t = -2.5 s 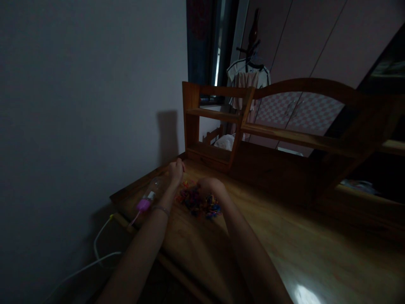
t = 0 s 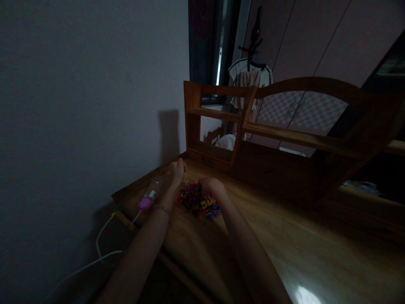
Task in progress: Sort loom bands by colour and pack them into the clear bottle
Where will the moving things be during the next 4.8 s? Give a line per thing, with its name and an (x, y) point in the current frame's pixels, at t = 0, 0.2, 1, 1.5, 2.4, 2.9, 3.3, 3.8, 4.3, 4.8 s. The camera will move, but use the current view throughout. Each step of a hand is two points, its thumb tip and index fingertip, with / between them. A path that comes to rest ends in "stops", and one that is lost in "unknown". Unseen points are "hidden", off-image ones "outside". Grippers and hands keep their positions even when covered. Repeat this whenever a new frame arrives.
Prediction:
right hand: (207, 201)/(200, 189) (206, 187)/(203, 184) (195, 201)/(191, 187) (211, 181)/(205, 182) (212, 195)/(209, 188) (212, 182)/(203, 181) (212, 180)/(205, 175) (208, 204)/(212, 202) (201, 202)/(206, 201) (206, 201)/(199, 184)

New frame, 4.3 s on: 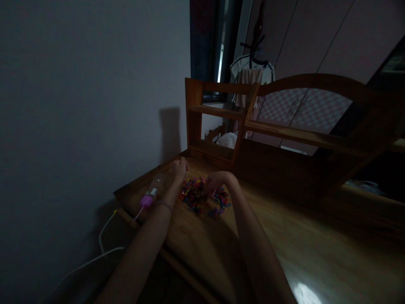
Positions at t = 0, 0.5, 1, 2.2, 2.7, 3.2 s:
right hand: (202, 199)/(208, 198) (207, 199)/(200, 181) (210, 178)/(205, 177) outside/(312, 292) unknown

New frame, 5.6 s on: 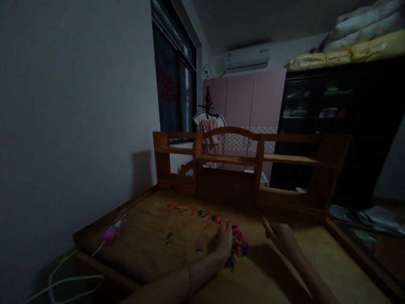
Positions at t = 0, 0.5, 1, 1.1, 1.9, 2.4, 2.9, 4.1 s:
pile of multicoloured loom bands: (236, 242) (236, 245) (236, 245) (236, 245) (230, 244) (227, 244) (225, 241) (228, 237)
left hand: (231, 222)/(238, 227) (200, 201)/(207, 205) (189, 197)/(193, 205) (200, 203)/(205, 209) unknown
right hand: (263, 222)/(270, 240) (264, 221)/(270, 241) (261, 224)/(268, 242) (257, 225)/(265, 244) (235, 245)/(233, 223) (230, 256)/(230, 224) (228, 262)/(224, 232) (231, 247)/(223, 236)

